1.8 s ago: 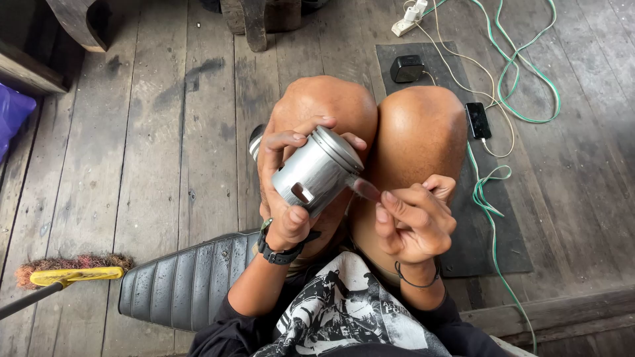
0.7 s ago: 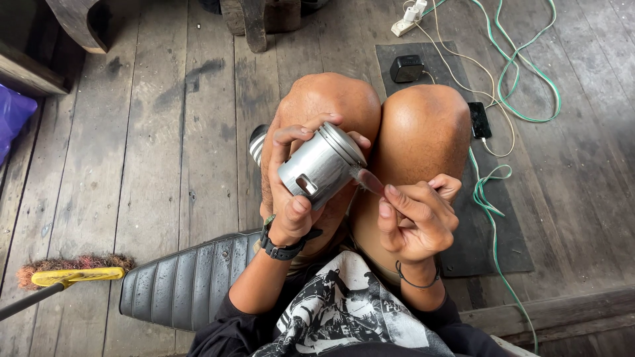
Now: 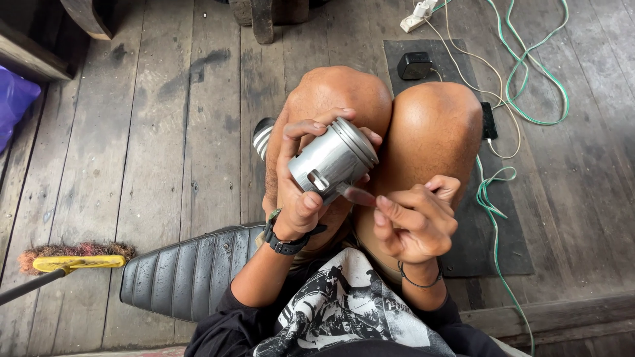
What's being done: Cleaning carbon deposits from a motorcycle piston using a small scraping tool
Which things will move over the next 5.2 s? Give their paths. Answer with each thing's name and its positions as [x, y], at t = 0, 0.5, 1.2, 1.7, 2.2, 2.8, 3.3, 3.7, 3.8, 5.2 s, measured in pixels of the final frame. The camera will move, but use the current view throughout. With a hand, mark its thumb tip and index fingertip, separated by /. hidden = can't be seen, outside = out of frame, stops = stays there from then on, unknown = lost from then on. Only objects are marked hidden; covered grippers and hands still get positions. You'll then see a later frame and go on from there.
small reddish toothbrush: [372, 201] [380, 199] [377, 198] [372, 199] [386, 189] [387, 189] [372, 201] [380, 193] [386, 188] [373, 196]
right hand: [380, 202]/[376, 202] [385, 203]/[382, 201] [384, 203]/[381, 198] [379, 202]/[374, 201] [391, 197]/[392, 192] [390, 197]/[391, 191] [376, 205]/[375, 202] [385, 199]/[384, 193] [389, 197]/[390, 191] [379, 201]/[376, 198]

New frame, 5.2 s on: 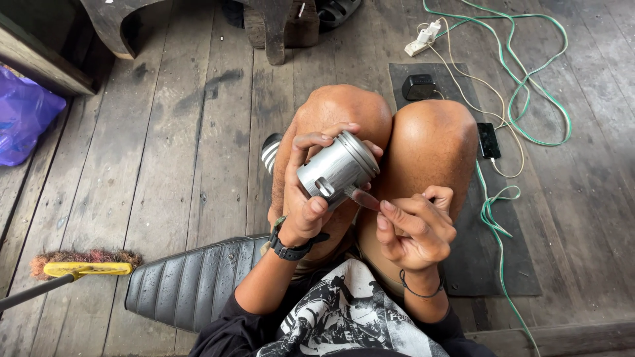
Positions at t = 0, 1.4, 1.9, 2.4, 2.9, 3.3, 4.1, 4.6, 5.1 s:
silver motorcycle piston: [338, 171] [337, 174] [338, 175] [336, 176] [335, 174] [340, 175] [338, 181] stops
small reddish toothbrush: [377, 205] [368, 212] [380, 204] [378, 205] [371, 209] [382, 205] [385, 210] [377, 219] [388, 207]
left hand: [326, 206]/[330, 140] [326, 210]/[328, 146] [328, 211]/[331, 146] [314, 209]/[322, 147] [313, 209]/[321, 147] [329, 213]/[333, 148] [329, 220]/[332, 152] [327, 223]/[330, 156] [329, 225]/[331, 158]
right hand: [383, 210]/[380, 207] [376, 214]/[372, 213] [386, 209]/[383, 205] [380, 218]/[378, 205] [374, 219]/[371, 207] [388, 212]/[387, 207] [390, 215]/[389, 210] [383, 223]/[380, 223] [394, 213]/[392, 208]

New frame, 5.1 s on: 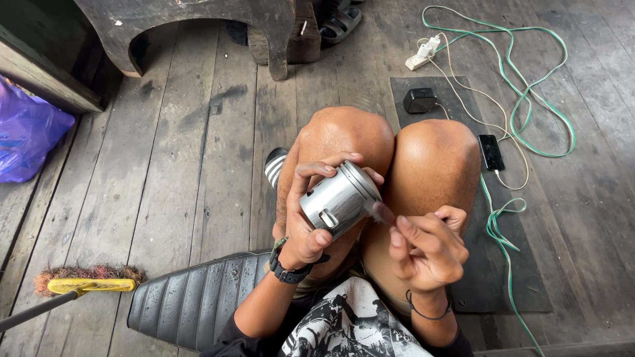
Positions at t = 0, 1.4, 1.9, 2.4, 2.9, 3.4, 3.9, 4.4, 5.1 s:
small reddish toothbrush: [392, 221] [382, 245] [384, 233] [376, 234] [381, 229] [387, 225] [372, 233] [367, 237] [378, 231]
left hand: [333, 241]/[335, 173] [326, 257]/[331, 186] [331, 244]/[328, 178] [324, 240]/[324, 174] [322, 239]/[323, 173] [326, 242]/[326, 176] [323, 238]/[324, 174] [322, 240]/[320, 175] [326, 243]/[324, 176]
right hand: [398, 227]/[396, 222] [387, 250]/[385, 246] [391, 237]/[388, 235] [384, 238]/[380, 235] [388, 234]/[385, 233] [392, 229]/[389, 227] [378, 238]/[376, 233] [373, 245]/[371, 238] [385, 233]/[382, 230]

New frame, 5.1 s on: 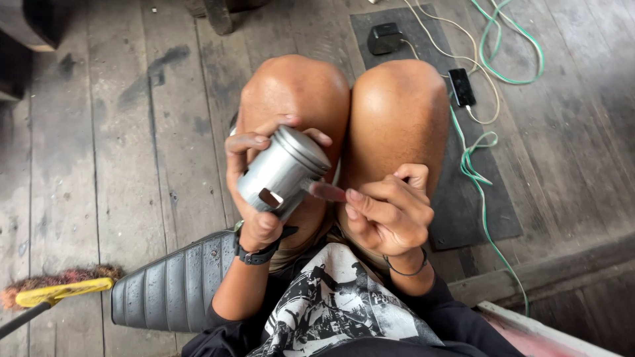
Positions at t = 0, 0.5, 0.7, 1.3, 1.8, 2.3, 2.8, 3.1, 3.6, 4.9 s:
silver motorcycle piston: [284, 174] [286, 175] [286, 174] [292, 174] [294, 175] [293, 175] [292, 175] [291, 175] [291, 175] [298, 196]
small reddish toothbrush: [342, 196] [350, 190] [337, 204] [349, 195] [343, 203] [354, 192] [348, 195] [343, 200] [334, 208] [356, 216]
left hand: [278, 222]/[268, 144] [285, 223]/[272, 145] [287, 220]/[271, 144] [299, 224]/[281, 146] [301, 224]/[282, 149] [300, 227]/[282, 149] [296, 223]/[279, 148] [295, 222]/[280, 146] [294, 223]/[278, 145] [283, 240]/[283, 159]
right hand: [350, 198]/[346, 194] [356, 194]/[354, 193] [344, 207]/[339, 205] [352, 201]/[352, 198] [346, 207]/[343, 205] [358, 194]/[355, 194] [350, 201]/[350, 197] [349, 202]/[345, 202] [340, 210]/[338, 210] [357, 232]/[361, 227]

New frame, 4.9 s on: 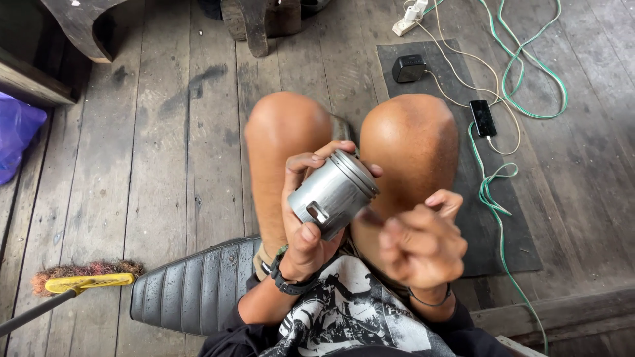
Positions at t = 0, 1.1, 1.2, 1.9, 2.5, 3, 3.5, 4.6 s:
silver motorcycle piston: [333, 195] [362, 172] [368, 166] outside outside outside outside outside
small reddish toothbrush: [380, 223] [409, 214] [419, 206] [412, 48] outside outside outside outside
left hand: [318, 232]/[321, 162] [339, 209]/[353, 137] [348, 206]/[360, 132] outside outside outside outside outside
right hand: [380, 238]/[384, 234] [412, 230]/[418, 224] [417, 221]/[424, 214] [428, 50]/[434, 38] outside outside outside outside

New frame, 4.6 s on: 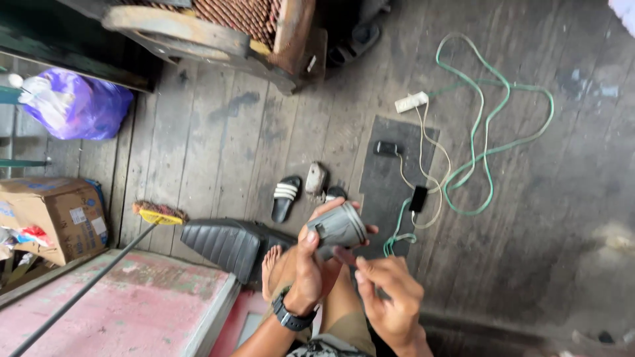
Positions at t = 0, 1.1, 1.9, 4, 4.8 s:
silver motorcycle piston: [337, 230] outside outside outside outside
small reddish toothbrush: [351, 261] outside outside hidden outside
left hand: [317, 235]/[341, 199] outside/[284, 339] outside outside outside
right hand: [359, 274]/[358, 266] outside outside outside outside

